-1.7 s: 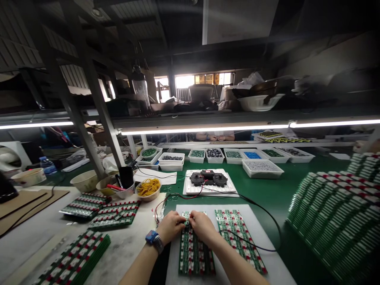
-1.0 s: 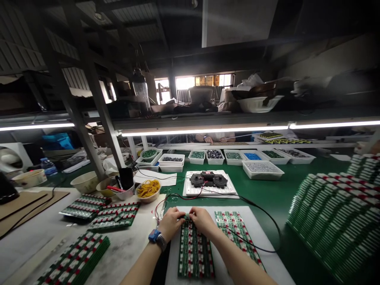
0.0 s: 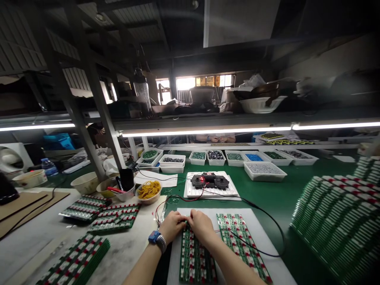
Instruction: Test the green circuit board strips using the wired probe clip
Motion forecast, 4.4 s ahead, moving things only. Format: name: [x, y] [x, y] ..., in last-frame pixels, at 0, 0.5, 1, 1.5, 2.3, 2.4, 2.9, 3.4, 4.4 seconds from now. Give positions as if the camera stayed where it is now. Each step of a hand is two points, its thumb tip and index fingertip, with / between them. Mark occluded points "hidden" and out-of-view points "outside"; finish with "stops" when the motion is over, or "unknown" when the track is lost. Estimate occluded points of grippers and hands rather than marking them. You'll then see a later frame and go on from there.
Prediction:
wired probe clip: [186, 222] [186, 222] [186, 221] [186, 222] [186, 221] [186, 221] [187, 214] stops

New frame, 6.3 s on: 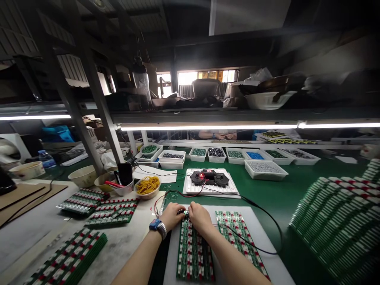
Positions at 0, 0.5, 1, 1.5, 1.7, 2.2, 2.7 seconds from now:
green circuit board panel: [195, 248] [195, 248] [195, 248] [195, 248] [200, 239] [207, 256] [211, 284]
green circuit board panel: [239, 242] [239, 242] [239, 242] [239, 242] [239, 237] [244, 247] [227, 270]
wired probe clip: [185, 212] [185, 212] [185, 203] [196, 203] stops
left hand: [184, 214]/[186, 212] [184, 214]/[187, 212] [179, 204]/[182, 203] [189, 202]/[193, 200] [182, 230]/[185, 216] [185, 241]/[184, 228] [191, 239]/[189, 228]
right hand: [191, 206]/[190, 210] [192, 208]/[190, 210] [220, 217]/[210, 211] [250, 208]/[241, 205] [250, 233]/[242, 223] [248, 246]/[243, 233] [236, 256]/[230, 243]

